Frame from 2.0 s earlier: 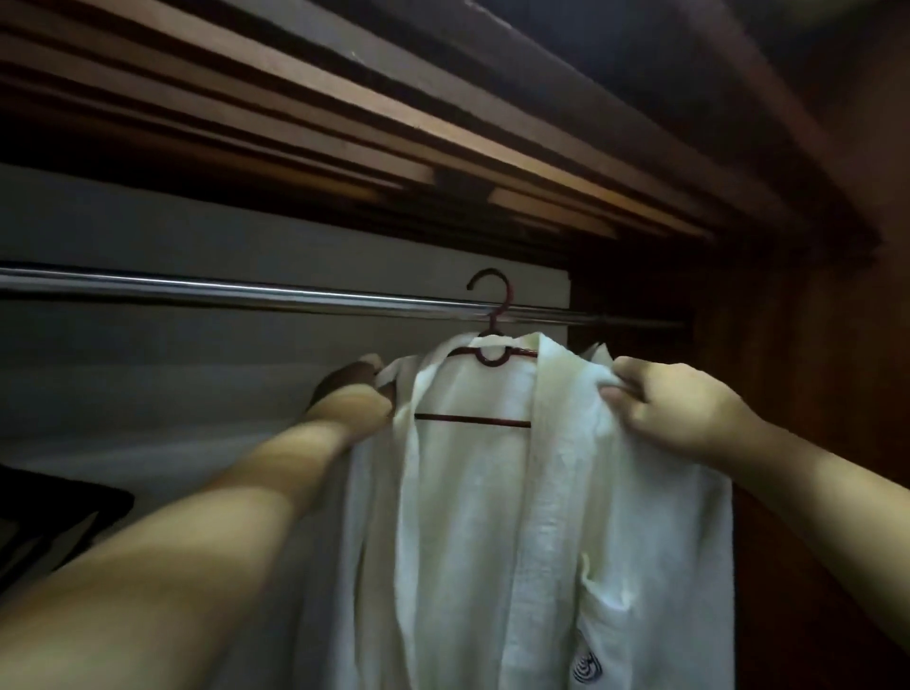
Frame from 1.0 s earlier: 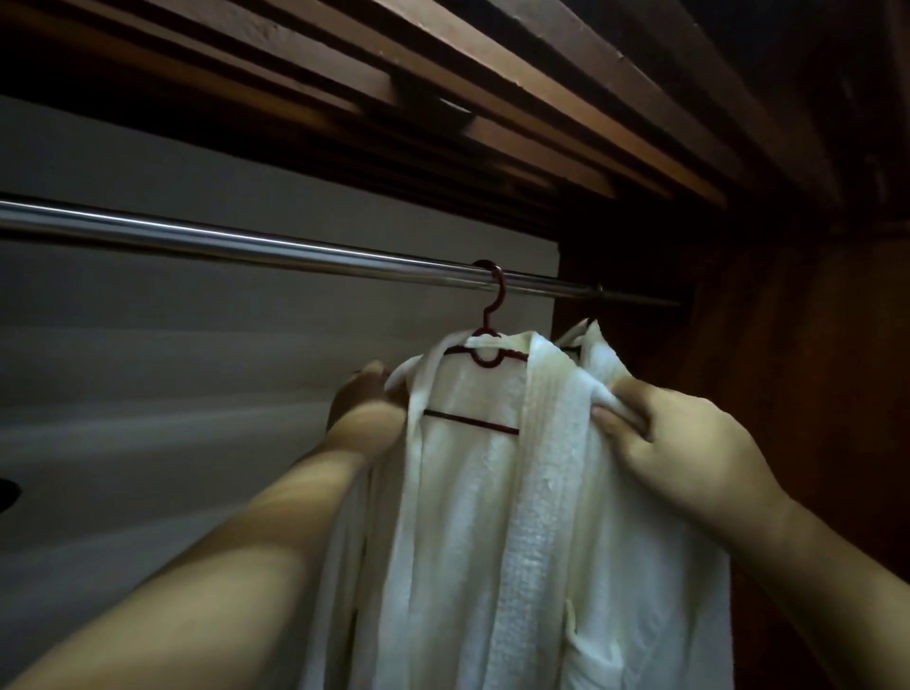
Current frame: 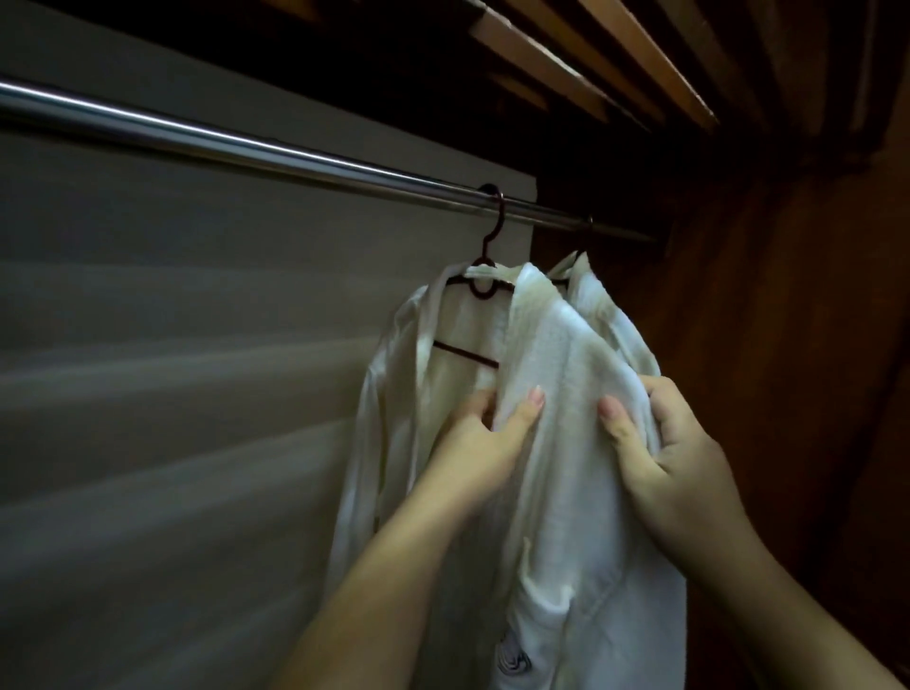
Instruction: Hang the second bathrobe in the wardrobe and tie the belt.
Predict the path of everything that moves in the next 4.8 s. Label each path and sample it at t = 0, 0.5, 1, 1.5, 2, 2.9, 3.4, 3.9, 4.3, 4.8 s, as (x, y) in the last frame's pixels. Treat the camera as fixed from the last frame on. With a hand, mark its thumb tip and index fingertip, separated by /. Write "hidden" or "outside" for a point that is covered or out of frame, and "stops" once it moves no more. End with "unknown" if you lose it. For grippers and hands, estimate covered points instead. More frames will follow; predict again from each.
white bathrobe: (519, 491) (516, 532) (511, 535) (514, 516) (501, 530) (491, 564) (492, 602) (497, 584) (489, 571) (498, 557)
left hand: (540, 390)/(517, 397) (519, 516)/(493, 513) (443, 578)/(426, 591) outside/(540, 677) outside outside outside outside (409, 662)/(361, 619) outside
right hand: (609, 401)/(604, 399) (640, 571)/(657, 551) (750, 626)/(743, 609) (776, 648)/(786, 668) outside outside outside outside outside outside

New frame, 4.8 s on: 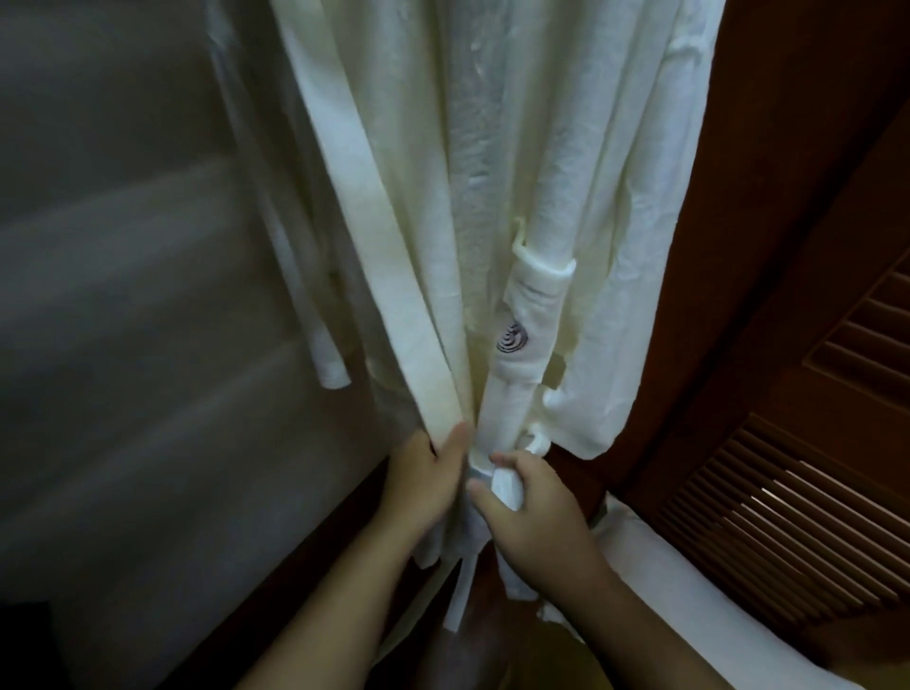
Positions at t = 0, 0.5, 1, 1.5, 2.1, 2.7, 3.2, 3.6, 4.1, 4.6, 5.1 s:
white bathrobe: (469, 263) (450, 281) (443, 271) (451, 274) (449, 287) (445, 325) (466, 388) (517, 467) (511, 421) (493, 385) (536, 429)
left hand: (465, 426)/(465, 435) (441, 509)/(458, 488) (427, 451)/(419, 457) (484, 524)/(441, 491) (450, 586)/(440, 584) outside outside outside outside outside outside
right hand: (473, 478)/(487, 454) (514, 445)/(521, 452) (506, 464)/(533, 466) (482, 456)/(479, 469) (508, 476)/(520, 420) (626, 614)/(622, 624) outside outside outside (783, 669)/(767, 640) (796, 569)/(797, 493)

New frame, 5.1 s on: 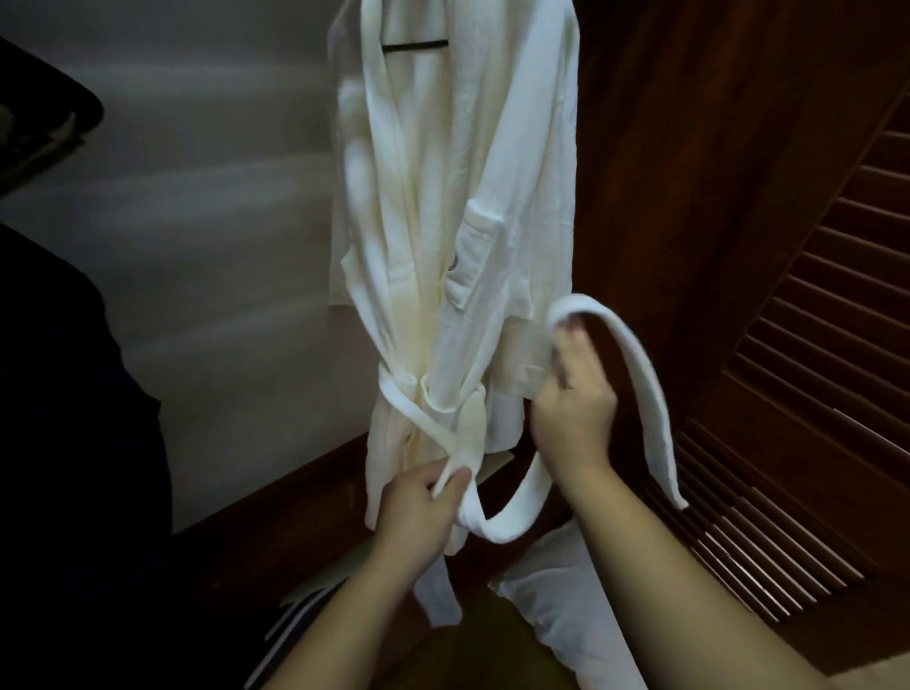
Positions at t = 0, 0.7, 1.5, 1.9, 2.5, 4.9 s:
white bathrobe: (441, 263) (448, 254) (452, 260) (449, 263) (463, 264) (452, 239)
left hand: (465, 467)/(474, 473) (442, 439)/(452, 429) (429, 433)/(439, 438) (408, 434)/(416, 440) (403, 423)/(408, 428) (329, 254)/(323, 260)
right hand: (560, 365)/(565, 325) (449, 401)/(451, 427) unknown

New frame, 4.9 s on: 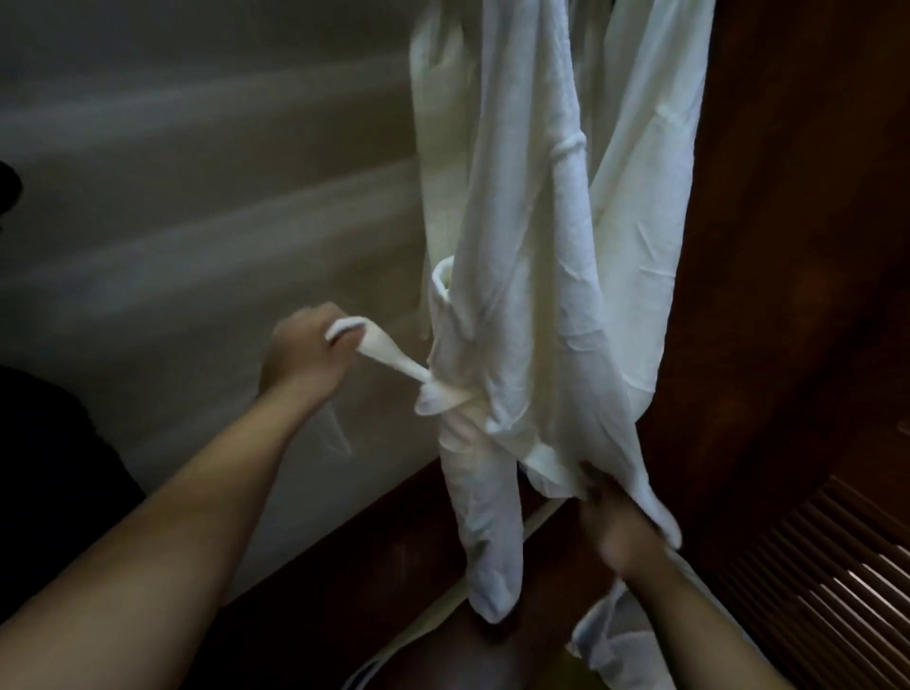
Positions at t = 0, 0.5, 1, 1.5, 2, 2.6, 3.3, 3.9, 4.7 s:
white bathrobe: (519, 292) (538, 272) (524, 239) (494, 212) (492, 213) (514, 233) (491, 232) (516, 159) (547, 150)
left hand: (354, 328)/(347, 336) (446, 382)/(437, 336) (511, 398)/(525, 389) (561, 415)/(531, 385) (531, 431)/(514, 432) (464, 409)/(457, 403) (411, 183)/(377, 174) outside (800, 323)/(791, 278)

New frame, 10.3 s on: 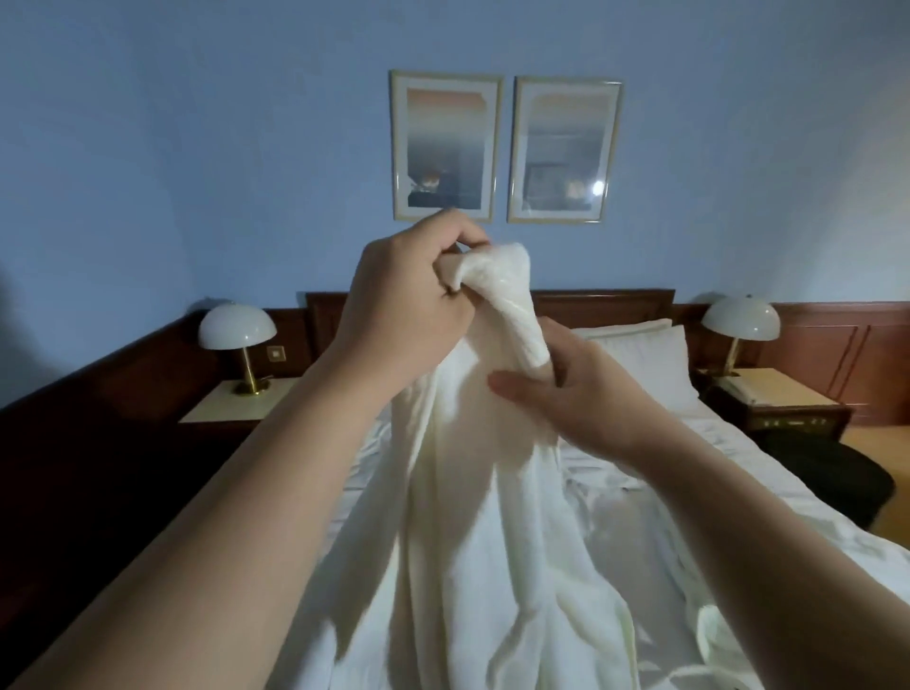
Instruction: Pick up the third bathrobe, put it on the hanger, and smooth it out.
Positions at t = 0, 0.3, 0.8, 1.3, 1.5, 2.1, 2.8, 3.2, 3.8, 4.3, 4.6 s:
white bathrobe: (476, 512) (517, 545) (499, 644) (512, 650) (484, 634) (414, 660) outside outside outside outside outside
black plastic hanger: (477, 531) (477, 531) (477, 531) (477, 531) (477, 531) (477, 531) (477, 531) (477, 531) (477, 531) (480, 532) (493, 520)
left hand: (451, 284)/(483, 260) (437, 407)/(433, 406) (322, 453)/(353, 415) (530, 561)/(478, 491) (454, 470)/(429, 468) (327, 447)/(318, 440) (426, 667)/(433, 686) (425, 614)/(410, 648) (433, 653)/(431, 672) (437, 608)/(437, 623) (435, 608)/(436, 620)
right hand: (490, 380)/(492, 344) (569, 366)/(548, 359) (592, 560)/(609, 565) (499, 460)/(499, 462) (476, 461)/(500, 441) (492, 571)/(516, 588) (481, 603)/(504, 618) (515, 598)/(514, 602) (502, 573)/(508, 573) (503, 536)/(507, 532) (513, 525)/(514, 525)

